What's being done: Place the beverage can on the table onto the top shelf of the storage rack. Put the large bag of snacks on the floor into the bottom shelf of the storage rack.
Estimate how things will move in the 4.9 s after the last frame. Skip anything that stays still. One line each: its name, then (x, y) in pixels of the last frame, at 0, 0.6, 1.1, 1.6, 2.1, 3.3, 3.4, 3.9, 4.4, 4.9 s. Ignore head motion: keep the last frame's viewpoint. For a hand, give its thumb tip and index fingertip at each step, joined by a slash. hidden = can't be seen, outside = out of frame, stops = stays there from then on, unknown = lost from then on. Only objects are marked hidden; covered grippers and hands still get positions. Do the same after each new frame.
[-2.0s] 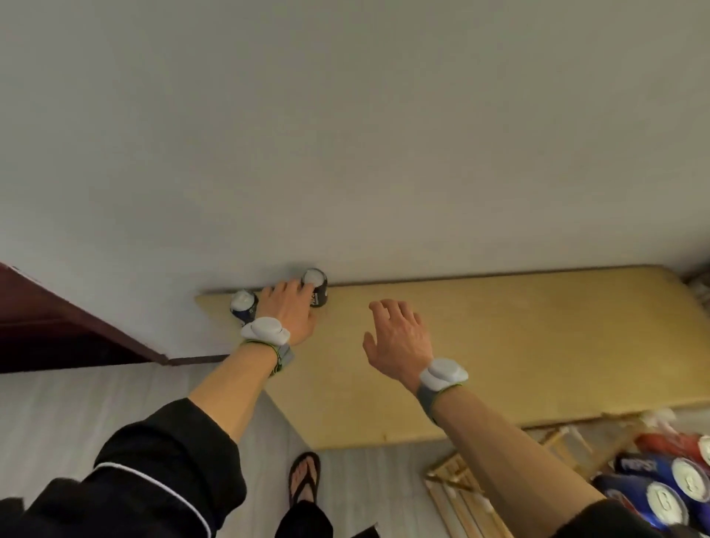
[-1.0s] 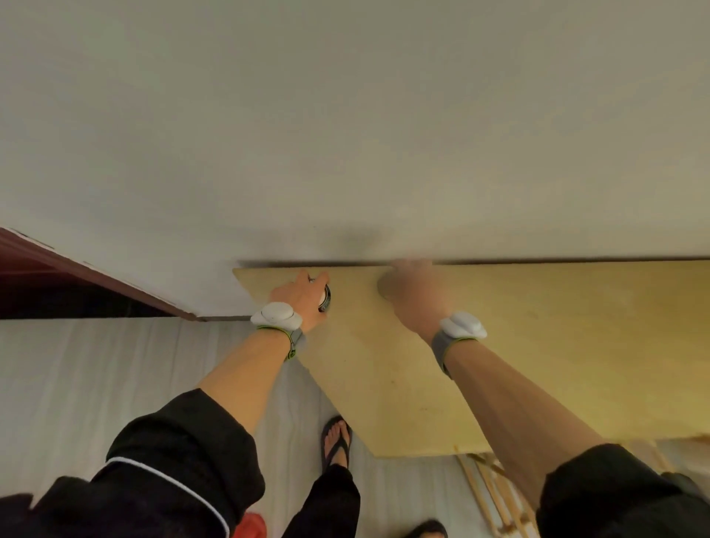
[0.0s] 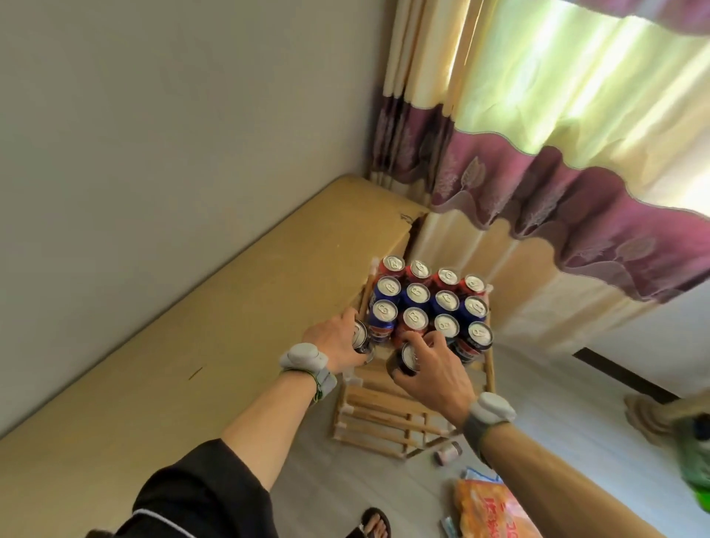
dark cola can: (359, 337) (373, 348) (374, 347) (373, 347) (369, 356) (369, 356) hidden hidden hidden hidden
large orange snack bag: (494, 510) (494, 510) (494, 510) (494, 510) (494, 510) (494, 510) (494, 510) outside outside outside
left hand: (374, 352)/(354, 318) (386, 359)/(367, 331) (386, 361)/(369, 327) (386, 360)/(369, 329) (383, 327)/(380, 299) (596, 496)/(601, 480) (576, 496)/(583, 481) (499, 511)/(494, 494) (479, 524)/(456, 514) (454, 516)/(434, 501)
right hand: (391, 369)/(404, 333) (396, 368)/(416, 342) (392, 361)/(413, 332) (393, 364)/(414, 332) (452, 367)/(450, 329) outside/(627, 533) outside/(610, 535) outside outside outside

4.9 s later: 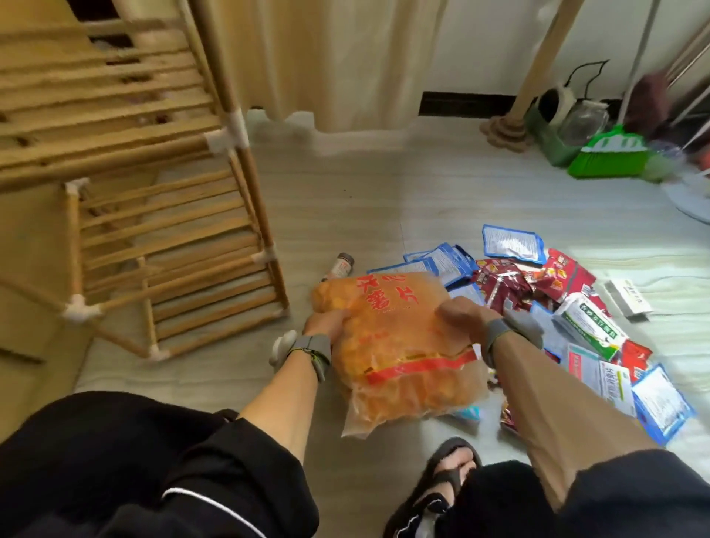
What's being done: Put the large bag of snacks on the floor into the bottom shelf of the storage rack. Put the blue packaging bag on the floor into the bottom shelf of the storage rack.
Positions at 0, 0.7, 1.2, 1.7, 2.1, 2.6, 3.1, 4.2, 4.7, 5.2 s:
large orange snack bag: (399, 346) (241, 366) (218, 297) (213, 280) (216, 276) (209, 274) stops
blue cooling patch packet: (402, 270) (402, 270) (402, 270) (402, 270) (402, 270) (402, 270) (402, 270) (402, 270) (418, 278) (404, 258)
blue cooling patch packet: (468, 295) (468, 295) (468, 295) (468, 295) (468, 295) (468, 295) (468, 295) (468, 295) (450, 310) (456, 295)
left hand: (363, 308)/(335, 320) (145, 353)/(142, 358) (155, 309)/(165, 310) (197, 306)/(148, 313) (188, 302)/(162, 310) (195, 351)/(176, 341) (252, 320)/(250, 292) (428, 287)/(418, 260) (414, 302)/(419, 261) (409, 256)/(403, 257)
right hand: (443, 309)/(446, 312) (267, 333)/(276, 335) (245, 282)/(245, 280) (220, 298)/(261, 284) (227, 297)/(234, 291) (249, 332)/(258, 306) (322, 314)/(326, 298) (455, 311)/(476, 320) (455, 296)/(471, 317) (485, 297)/(482, 300)

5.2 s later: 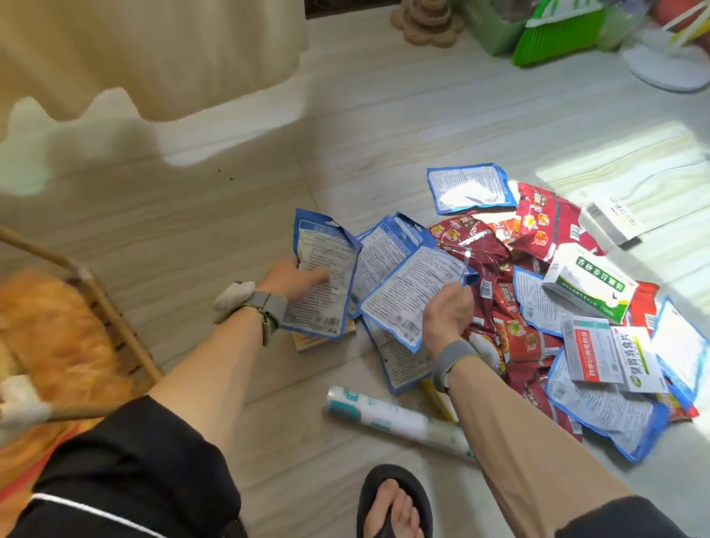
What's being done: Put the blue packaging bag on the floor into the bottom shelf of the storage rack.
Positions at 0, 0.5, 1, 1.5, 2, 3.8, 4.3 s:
blue cooling patch packet: (322, 275) (301, 257) (257, 250) (123, 316) outside outside outside
blue cooling patch packet: (413, 295) (363, 273) (362, 271) (287, 337) outside outside outside
blue cooling patch packet: (378, 257) (381, 243) (339, 259) (151, 350) outside outside outside
left hand: (329, 270)/(322, 270) (304, 242)/(300, 252) (259, 237)/(248, 232) (17, 251)/(203, 281) outside outside outside
right hand: (455, 298)/(451, 298) (360, 253)/(395, 275) (354, 263)/(361, 256) (223, 344)/(206, 326) outside outside outside

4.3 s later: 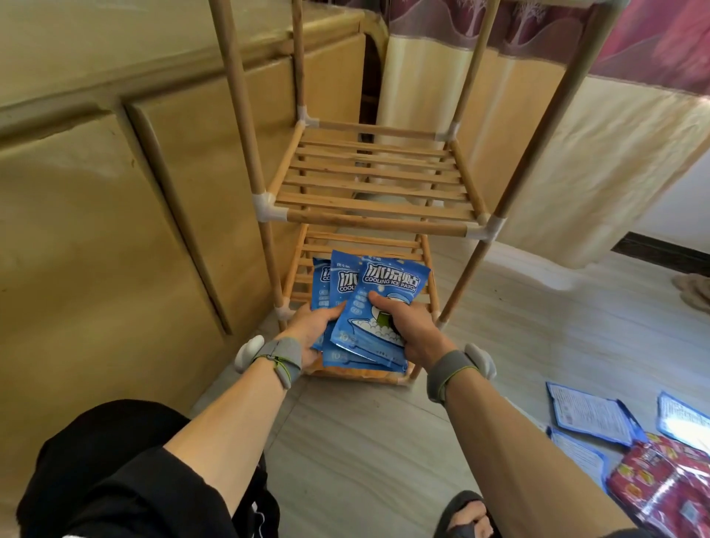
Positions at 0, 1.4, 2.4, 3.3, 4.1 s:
blue cooling patch packet: (322, 297) (326, 246) (325, 236) stops
blue cooling patch packet: (383, 308) (370, 255) (370, 244) (377, 241) (380, 236)
blue cooling patch packet: (347, 297) (342, 251) (344, 243) (346, 239) (347, 233)
left hand: (352, 304)/(350, 306) (341, 265)/(337, 259) (327, 243)/(322, 230) (339, 255)/(337, 236) (323, 260)/(321, 232)
right hand: (368, 297)/(370, 297) (367, 277)/(372, 263) (371, 254)/(384, 245) (384, 268)/(384, 244) (365, 262)/(365, 252)

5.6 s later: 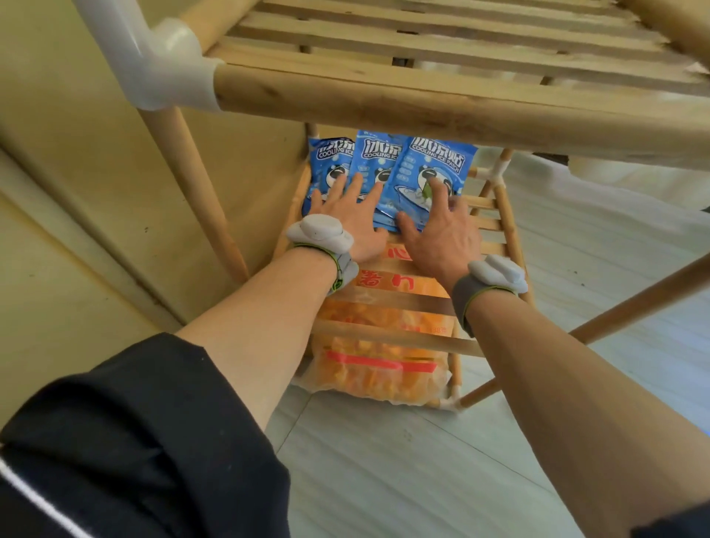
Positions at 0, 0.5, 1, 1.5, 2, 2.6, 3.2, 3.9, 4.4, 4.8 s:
blue cooling patch packet: hidden hidden hidden hidden hidden (614, 532) (614, 532) (614, 511) (609, 471) (618, 480)
left hand: (379, 223)/(377, 175) (345, 209)/(376, 180) (316, 196)/(332, 161) (334, 228)/(333, 173) (415, 316)/(414, 259) outside outside outside outside/(703, 523) outside
right hand: (402, 209)/(428, 182) (422, 221)/(421, 191) (411, 219)/(415, 196) (423, 240)/(419, 189) (532, 359)/(495, 294) outside outside outside outside outside

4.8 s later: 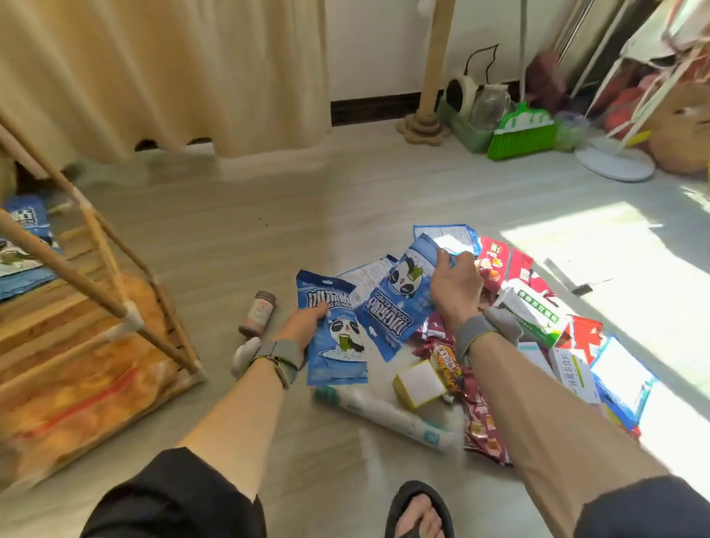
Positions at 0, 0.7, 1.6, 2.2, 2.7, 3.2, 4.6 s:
blue cooling patch packet: (334, 329) (278, 288) (280, 330) (235, 297) (133, 270) (10, 350) (29, 254)
blue cooling patch packet: (399, 295) (285, 339) (259, 350) (214, 361) outside outside outside
blue cooling patch packet: (364, 277) (364, 277) (366, 275) (251, 279) (173, 302) (3, 382) (52, 238)
left hand: (330, 301)/(334, 316) (293, 284)/(282, 286) (275, 308)/(269, 309) (206, 276)/(229, 294) (44, 308)/(81, 322) outside outside
right hand: (446, 247)/(448, 265) (299, 331)/(312, 315) (361, 282)/(358, 292) (224, 326)/(230, 327) (6, 375)/(95, 306) outside outside

